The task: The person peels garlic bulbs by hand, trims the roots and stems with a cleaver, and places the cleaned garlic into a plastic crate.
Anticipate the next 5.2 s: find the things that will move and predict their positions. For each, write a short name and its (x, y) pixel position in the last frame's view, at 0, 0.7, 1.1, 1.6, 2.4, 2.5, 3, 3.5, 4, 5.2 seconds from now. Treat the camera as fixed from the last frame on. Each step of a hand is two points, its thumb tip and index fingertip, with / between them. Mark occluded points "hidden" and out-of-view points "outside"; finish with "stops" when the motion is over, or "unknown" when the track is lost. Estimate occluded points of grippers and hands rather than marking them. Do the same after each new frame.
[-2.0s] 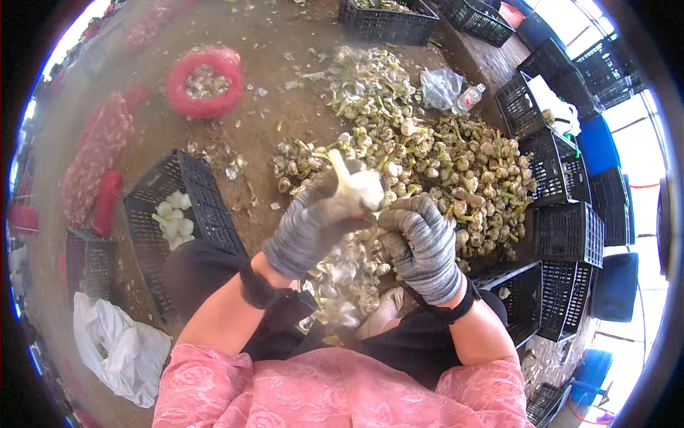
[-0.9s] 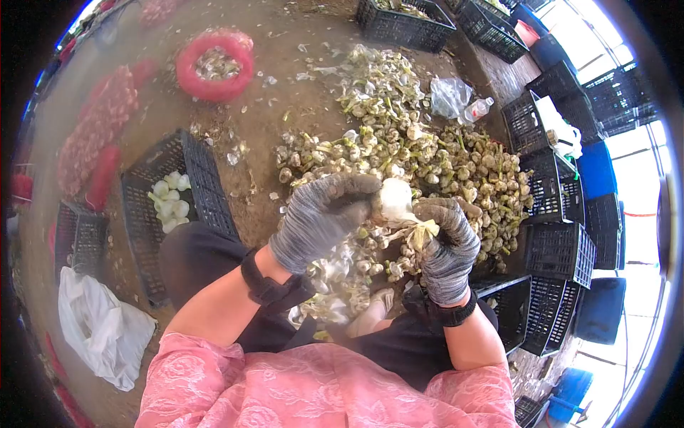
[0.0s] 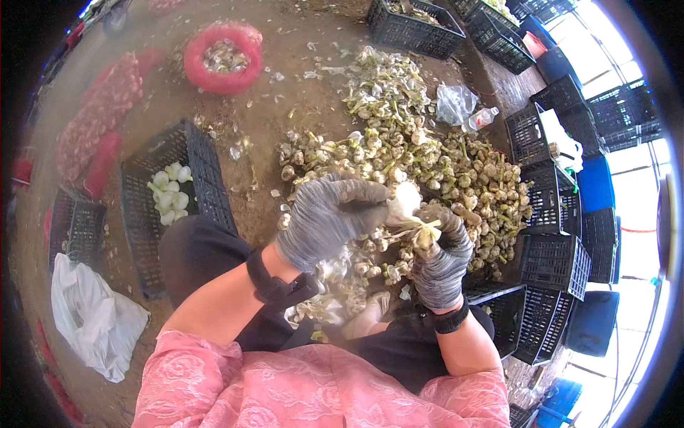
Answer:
white garlic bulb with stem: (404, 200) (398, 198) (403, 200) (400, 212) (373, 217) (374, 217) (393, 204) (374, 224) (388, 212) (382, 215)
left hand: (381, 217)/(383, 196) (376, 206)/(379, 188) (354, 200)/(362, 189) (388, 217)/(388, 199) (362, 184)/(369, 183) (360, 176)/(368, 181) (405, 224)/(403, 177) (373, 202)/(384, 187) (402, 229)/(400, 188) (392, 216)/(392, 200)
right hand: (422, 232)/(425, 216) (412, 236)/(420, 214) (422, 235)/(431, 215) (418, 241)/(420, 231) (401, 230)/(398, 208) (399, 228)/(393, 205) (404, 228)/(389, 214) (389, 248)/(371, 228) (403, 243)/(390, 223) (400, 251)/(406, 222)

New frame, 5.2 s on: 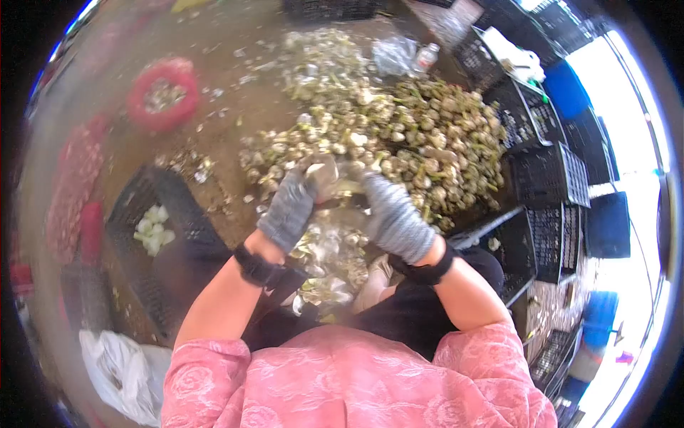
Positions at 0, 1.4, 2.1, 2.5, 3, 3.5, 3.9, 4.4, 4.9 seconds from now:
garlic bulb with short green stem: hidden (432, 198) (432, 189) (365, 201) (332, 185) (330, 171) (326, 176) (325, 191) (319, 173)
left hand: (332, 177)/(332, 162) (352, 250)/(334, 246) (442, 207)/(449, 180) (381, 235)/(368, 182) (349, 218)/(340, 165) (335, 185)/(335, 154) (345, 205)/(329, 154) (333, 199)/(337, 164) (333, 196)/(320, 150)
right hand: (353, 208)/(346, 178) (431, 190)/(425, 192) (464, 225)/(444, 173) (365, 206)/(382, 170) (354, 185)/(350, 160) (365, 175)/(355, 162) (377, 196)/(362, 186) (391, 186)/(392, 147) (344, 193)/(352, 166)

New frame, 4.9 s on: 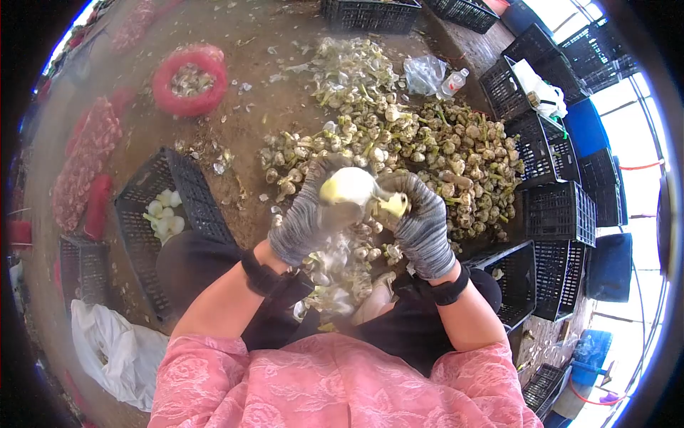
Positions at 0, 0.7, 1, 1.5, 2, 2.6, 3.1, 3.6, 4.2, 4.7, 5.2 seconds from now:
garlic bulb with short green stem: (349, 187) (344, 200) (348, 200) (345, 198) (353, 195) (350, 204) (368, 215) (510, 263) hidden hidden hidden
left hand: (361, 213)/(353, 164) (348, 198)/(348, 176) (339, 184)/(357, 176) (327, 177)/(349, 165) (340, 181)/(359, 167) (338, 207)/(354, 174) (374, 227)/(371, 191) (395, 222)/(399, 217) (386, 199)/(385, 209) (397, 208)/(400, 207) (360, 118)/(364, 133)
right hand: (371, 210)/(382, 185) (370, 224)/(373, 199) (397, 209)/(382, 182) (410, 192)/(402, 178) (379, 210)/(386, 193) (405, 199)/(395, 177) (356, 250)/(377, 199) (502, 255)/(508, 252) (436, 234)/(438, 231) (449, 203)/(448, 200) (429, 234)/(432, 235)

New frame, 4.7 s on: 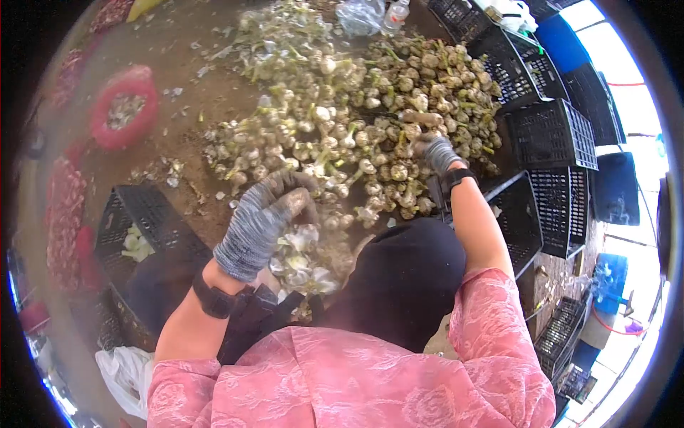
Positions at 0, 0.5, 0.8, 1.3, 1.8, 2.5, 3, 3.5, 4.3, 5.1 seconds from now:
garlic bulb with long green stem: hidden (410, 191) (421, 130) (245, 162) (233, 181) (272, 220) (253, 212) (278, 199) (239, 200) (228, 194)
left hand: (301, 192)/(312, 186) (210, 107)/(230, 119) (306, 151)/(305, 113) (278, 195)/(229, 116) (211, 176)/(222, 154) (264, 211)/(262, 174) (251, 200)/(253, 176) (284, 249)/(291, 186) (254, 241)/(245, 167) (203, 207)/(231, 165)
right hand: (415, 148)/(414, 144) (405, 184)/(410, 184) (428, 95)/(426, 100) (232, 174)/(260, 105) (303, 131)/(270, 132) (272, 170)/(260, 164) (270, 225)/(273, 181) (297, 196)/(288, 168) (258, 186)/(260, 170) (292, 173)/(278, 163)

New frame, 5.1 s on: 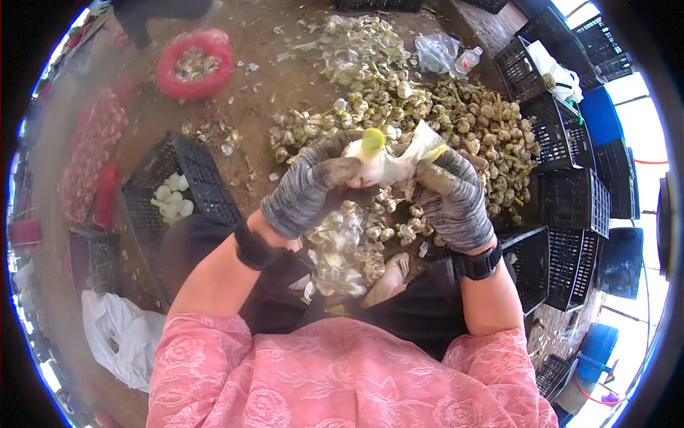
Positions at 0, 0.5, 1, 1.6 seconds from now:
left hand: (355, 165)/(370, 143) (352, 187)/(363, 125) (387, 203)/(376, 139) (377, 199)/(371, 139)
right hand: (430, 166)/(418, 156) (393, 231)/(384, 199) (403, 181)/(404, 149) (395, 184)/(397, 145)

